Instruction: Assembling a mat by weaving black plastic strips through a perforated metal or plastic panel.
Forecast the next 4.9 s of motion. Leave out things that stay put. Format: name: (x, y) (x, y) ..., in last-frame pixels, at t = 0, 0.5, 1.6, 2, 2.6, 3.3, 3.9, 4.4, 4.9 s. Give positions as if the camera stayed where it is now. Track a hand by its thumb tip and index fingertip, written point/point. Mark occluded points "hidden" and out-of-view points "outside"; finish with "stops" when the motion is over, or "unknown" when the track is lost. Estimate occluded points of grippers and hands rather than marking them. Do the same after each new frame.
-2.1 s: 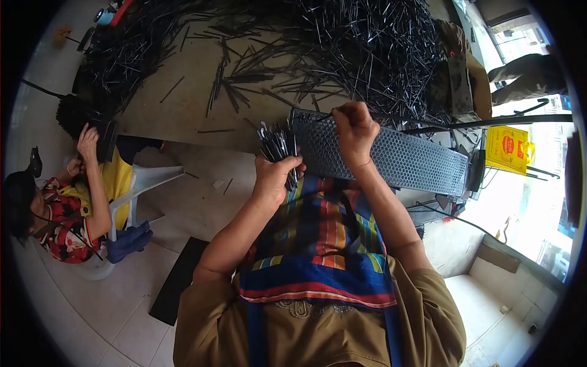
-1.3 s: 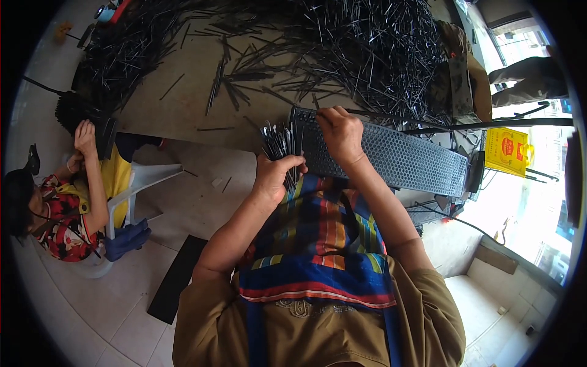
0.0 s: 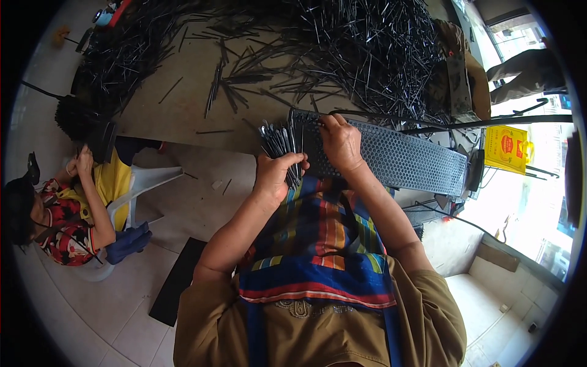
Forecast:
bundle of black plastic strips: (282, 148) (279, 152) (294, 151) (288, 149) (294, 152) stops
left hand: (301, 156)/(300, 150) (299, 162)/(299, 158) (315, 160)/(313, 147) (307, 158)/(306, 153) (313, 161)/(311, 153) (311, 161)/(310, 159) (314, 164)/(313, 158) (315, 164)/(312, 156) (315, 162)/(315, 160)
right hand: (323, 126)/(322, 121) (331, 128)/(332, 122) (323, 140)/(325, 134) (342, 117)/(344, 116) (333, 131)/(334, 120) (341, 119)/(341, 115) (339, 125)/(339, 119) (360, 121)/(363, 121) (347, 120)/(345, 116)

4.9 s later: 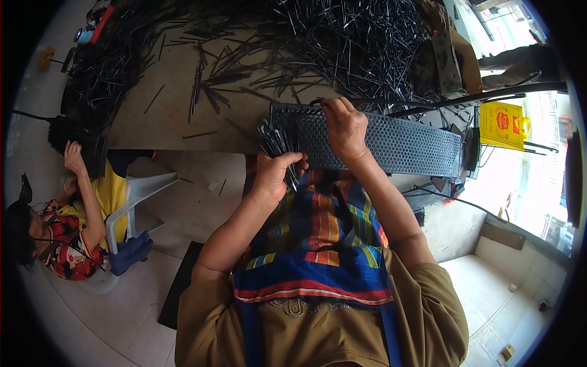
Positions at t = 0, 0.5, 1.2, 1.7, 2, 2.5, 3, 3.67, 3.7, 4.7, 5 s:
bundle of black plastic strips: (278, 146) (287, 148) (289, 146) (286, 145) (285, 146) (292, 146) (291, 146) (305, 149) (305, 149) (295, 146) (296, 150)
left hand: (300, 154)/(300, 152) (308, 154)/(308, 143) (308, 155)/(308, 149) (308, 156)/(308, 151) (308, 156)/(308, 151) (314, 155)/(314, 146) (314, 153)/(314, 151) (327, 157)/(327, 153) (328, 157)/(329, 153) (318, 153)/(319, 147) (317, 161)/(317, 152)
right hand: (327, 108)/(326, 104) (316, 133)/(315, 128) (335, 118)/(334, 114) (352, 107)/(355, 105) (342, 109)/(343, 104) (343, 124)/(346, 121) (338, 107)/(338, 101) (332, 133)/(332, 128) (332, 133)/(333, 129) (339, 117)/(337, 110) (337, 114)/(335, 104)

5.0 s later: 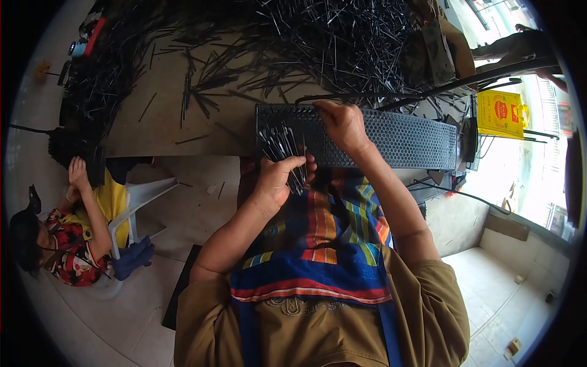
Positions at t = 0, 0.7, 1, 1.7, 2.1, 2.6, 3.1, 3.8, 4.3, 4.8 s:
right hand: (323, 111)/(320, 102) (349, 109)/(354, 106) (342, 103)/(345, 100) (335, 114)/(335, 108) (333, 112)/(334, 108) (336, 116)/(338, 107) (337, 110)/(337, 106) (334, 114)/(336, 109) (335, 112)/(336, 106) (337, 119)/(338, 116)

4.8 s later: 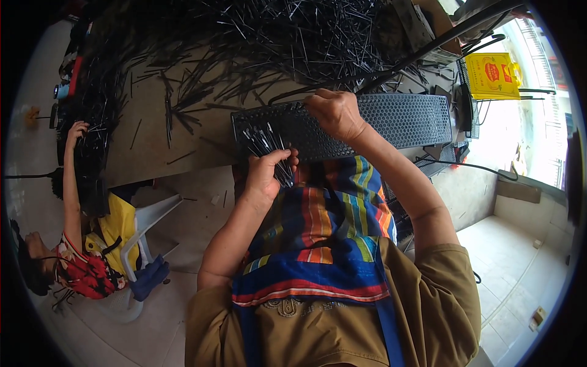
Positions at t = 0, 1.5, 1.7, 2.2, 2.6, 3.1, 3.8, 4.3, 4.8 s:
bundle of black plastic strips: (269, 149) (270, 154) (269, 155) (267, 153) (267, 153) (268, 151) (283, 148) stops
left hand: (287, 151)/(288, 145) (291, 157)/(292, 155) (290, 157)/(292, 155) (289, 156)/(290, 153) (289, 155)/(289, 151) (288, 155)/(289, 150) (306, 152)/(305, 148) (299, 152)/(299, 146) (300, 150)/(300, 147)
right hand: (312, 111)/(313, 107) (320, 97)/(320, 92) (315, 100)/(315, 93) (308, 102)/(305, 98) (305, 104)/(303, 99) (316, 107)/(316, 101) (319, 118)/(319, 110) (332, 98)/(334, 91) (318, 101)/(316, 95)

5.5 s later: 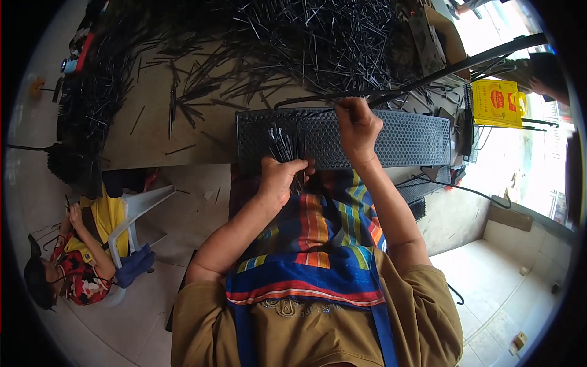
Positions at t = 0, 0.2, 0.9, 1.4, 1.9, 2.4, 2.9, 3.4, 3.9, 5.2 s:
left hand: (304, 161)/(305, 155) (305, 160)/(306, 155) (306, 160)/(306, 154) (309, 158)/(309, 153) (310, 161)/(309, 156) (310, 158)/(309, 153) (310, 159)/(311, 151) (310, 159)/(310, 159) (312, 160)/(312, 159) (315, 157)/(316, 155)
right hand: (341, 105)/(344, 103) (336, 105)/(339, 102) (325, 112)/(326, 108) (325, 123)/(327, 115) (326, 117)/(325, 111) (327, 124)/(328, 124) (351, 106)/(354, 104) (334, 112)/(336, 109) (334, 115)/(332, 106) (336, 109)/(336, 104)

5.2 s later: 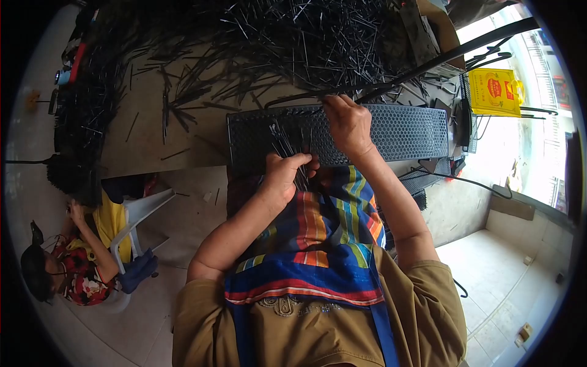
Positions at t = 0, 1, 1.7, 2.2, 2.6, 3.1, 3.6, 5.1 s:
bundle of black plastic strips: (288, 149) (289, 143) (293, 169) (283, 161) (291, 150) (285, 153) (281, 151) (281, 150)
left hand: (309, 155)/(310, 154) (313, 149)/(314, 142) (311, 181)/(313, 181) (304, 166)/(305, 165) (311, 156)/(312, 158) (305, 164)/(307, 164) (296, 159)/(296, 153) (295, 157)/(297, 153)
right hand: (328, 106)/(327, 101) (319, 129)/(319, 124) (350, 107)/(355, 103) (333, 109)/(335, 104) (340, 111)/(340, 103) (336, 137)/(337, 126) (334, 168)/(333, 160) (384, 277)/(377, 269)

